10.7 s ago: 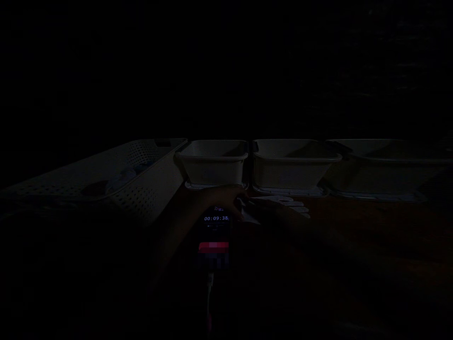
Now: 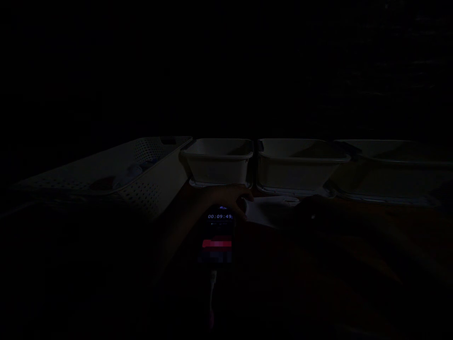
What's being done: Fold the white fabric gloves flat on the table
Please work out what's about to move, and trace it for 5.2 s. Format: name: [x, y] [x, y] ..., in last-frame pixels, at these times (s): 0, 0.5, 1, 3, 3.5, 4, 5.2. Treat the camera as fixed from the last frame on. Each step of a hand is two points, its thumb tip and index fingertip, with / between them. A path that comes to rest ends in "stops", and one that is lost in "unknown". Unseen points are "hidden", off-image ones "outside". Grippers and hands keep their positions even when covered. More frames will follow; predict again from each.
white fabric glove: [270, 211] [270, 211] [262, 215] [267, 215] [271, 220] [267, 203] [263, 200]
left hand: [245, 220]/[253, 201] [246, 220]/[253, 201] [243, 218]/[254, 202] [253, 196]/[256, 193] [257, 199]/[259, 197] [259, 176]/[257, 175] unknown
right hand: [306, 222]/[299, 223] [305, 217]/[300, 222] [273, 218]/[261, 205] [279, 216]/[277, 214] [278, 208]/[280, 210] [285, 201]/[288, 208] [262, 172]/[259, 174]

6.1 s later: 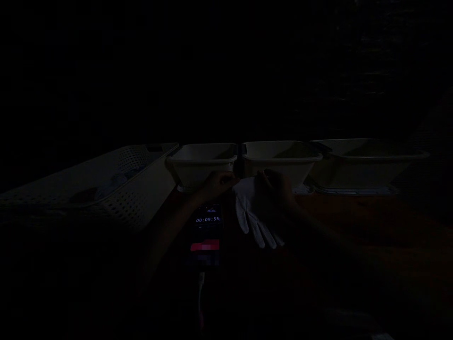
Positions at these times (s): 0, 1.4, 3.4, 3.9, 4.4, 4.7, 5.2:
white fabric glove: [255, 208] [243, 201] [237, 188] stops
left hand: [240, 179]/[236, 186] [239, 175]/[238, 180] [229, 168]/[229, 170] stops
right hand: [260, 173]/[262, 183] [243, 194]/[243, 200] [245, 203]/[241, 197] [244, 192]/[242, 195] [244, 195]/[248, 198] [246, 196]/[250, 197] [250, 192]/[252, 194]

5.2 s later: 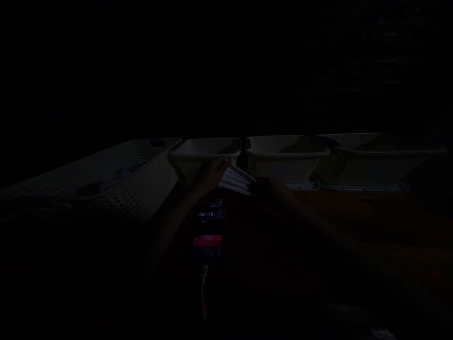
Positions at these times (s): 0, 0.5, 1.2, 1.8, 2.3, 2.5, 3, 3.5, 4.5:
left hand: [231, 163]/[232, 164] [237, 168]/[236, 169] [238, 168]/[239, 168] [238, 168]/[238, 169] [235, 165]/[236, 164] [236, 165]/[237, 165] [233, 162]/[234, 164] stops
right hand: [252, 188]/[255, 190] [254, 193]/[255, 193] [258, 184]/[257, 185] [259, 185]/[257, 185] [258, 184]/[257, 180] stops

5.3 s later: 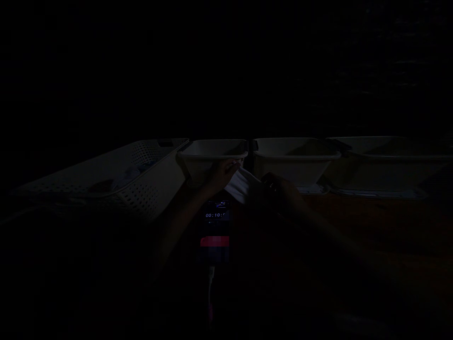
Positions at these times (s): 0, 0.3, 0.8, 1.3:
white fabric glove: [247, 187] [248, 188] [249, 187] [258, 180]
left hand: [240, 165]/[240, 166] [243, 165]/[244, 166] [246, 167]/[246, 167] [245, 180]/[248, 177]
right hand: [267, 192]/[263, 185] [259, 194]/[259, 187] [260, 199]/[257, 188] [278, 179]/[279, 180]

